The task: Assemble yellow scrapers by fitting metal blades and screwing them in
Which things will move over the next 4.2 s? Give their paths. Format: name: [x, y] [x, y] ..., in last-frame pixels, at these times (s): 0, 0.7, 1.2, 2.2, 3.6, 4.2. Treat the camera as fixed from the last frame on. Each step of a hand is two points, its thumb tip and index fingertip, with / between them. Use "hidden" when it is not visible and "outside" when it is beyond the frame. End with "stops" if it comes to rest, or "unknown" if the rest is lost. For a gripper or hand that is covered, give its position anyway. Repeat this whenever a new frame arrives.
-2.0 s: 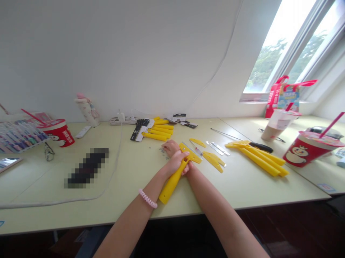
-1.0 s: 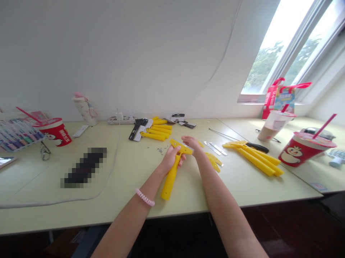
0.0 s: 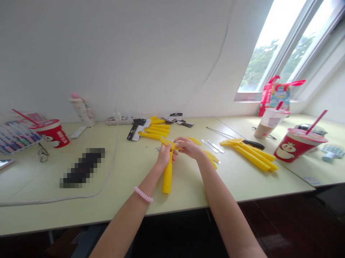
yellow plastic scraper: [169, 163] [170, 162] [174, 158] [176, 147] [160, 148] [161, 149]
left hand: [172, 143]/[171, 145] [172, 142]/[169, 140] [179, 155]/[182, 145] [175, 156]/[182, 143] [166, 141]/[163, 131] [167, 143]/[164, 132]
right hand: [176, 146]/[175, 142] [177, 143]/[178, 144] [182, 143]/[184, 145] [182, 141]/[181, 142] [166, 156]/[165, 158] [165, 155]/[166, 157]

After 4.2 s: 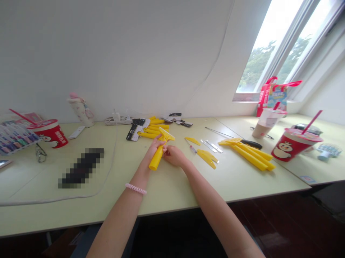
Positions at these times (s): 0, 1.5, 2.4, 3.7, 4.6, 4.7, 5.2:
small screwdriver: [191, 147] [191, 147] hidden [191, 147] [185, 137] stops
right hand: [164, 155]/[166, 157] [173, 152]/[172, 150] [176, 144]/[176, 145] [192, 148]/[194, 150] [189, 136]/[188, 135] stops

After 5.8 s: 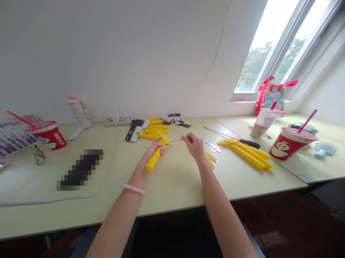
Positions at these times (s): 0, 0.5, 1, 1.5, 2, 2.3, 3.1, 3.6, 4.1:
small screwdriver: [182, 139] [184, 138] [183, 137] [183, 138] [183, 137] [184, 137] [182, 137] [187, 145] [188, 161]
right hand: [183, 136]/[185, 141] [189, 132]/[186, 135] stops

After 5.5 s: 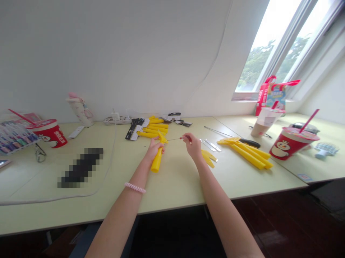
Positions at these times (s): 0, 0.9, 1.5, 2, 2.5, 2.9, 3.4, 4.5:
right hand: [185, 136]/[183, 137] [188, 134]/[189, 138] [190, 135]/[188, 136] [191, 136]/[190, 137] [190, 135]/[189, 137] [192, 136]/[190, 137] [190, 137]/[189, 139] [186, 136]/[187, 140]

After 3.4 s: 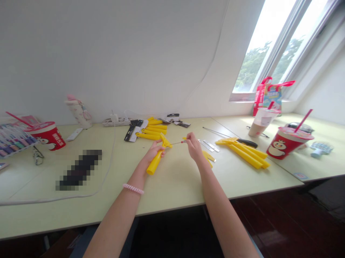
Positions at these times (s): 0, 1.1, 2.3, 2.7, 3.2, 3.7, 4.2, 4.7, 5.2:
yellow plastic scraper: [158, 154] [159, 154] [159, 154] [159, 153] [159, 154] [160, 155] [153, 149] stops
small screwdriver: [182, 142] [182, 142] [181, 141] [182, 141] [182, 142] [183, 143] [185, 139] [177, 148] [178, 148]
left hand: [165, 148]/[163, 140] [165, 149]/[163, 140] [165, 149]/[163, 140] [165, 149]/[163, 140] [165, 149]/[164, 140] [166, 148]/[164, 140] [158, 141]/[154, 135] stops
right hand: [188, 138]/[187, 140] [185, 137]/[185, 141] [184, 139]/[184, 140] [183, 138]/[186, 142] [184, 138]/[185, 142] [184, 139]/[185, 143] [186, 139]/[184, 139] [164, 150]/[162, 148] [158, 152]/[157, 152]

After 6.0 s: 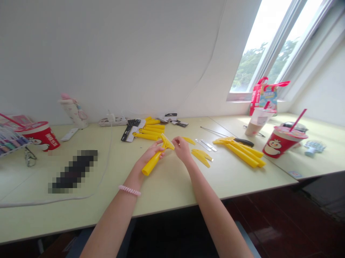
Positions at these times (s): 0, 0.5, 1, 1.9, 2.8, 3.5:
small screwdriver: [175, 148] [175, 148] [175, 148] [180, 135] stops
right hand: [174, 141]/[174, 143] [172, 141]/[172, 143] [176, 140]/[176, 142] [184, 133]/[184, 134] [182, 134]/[182, 135] [186, 135]/[183, 134]

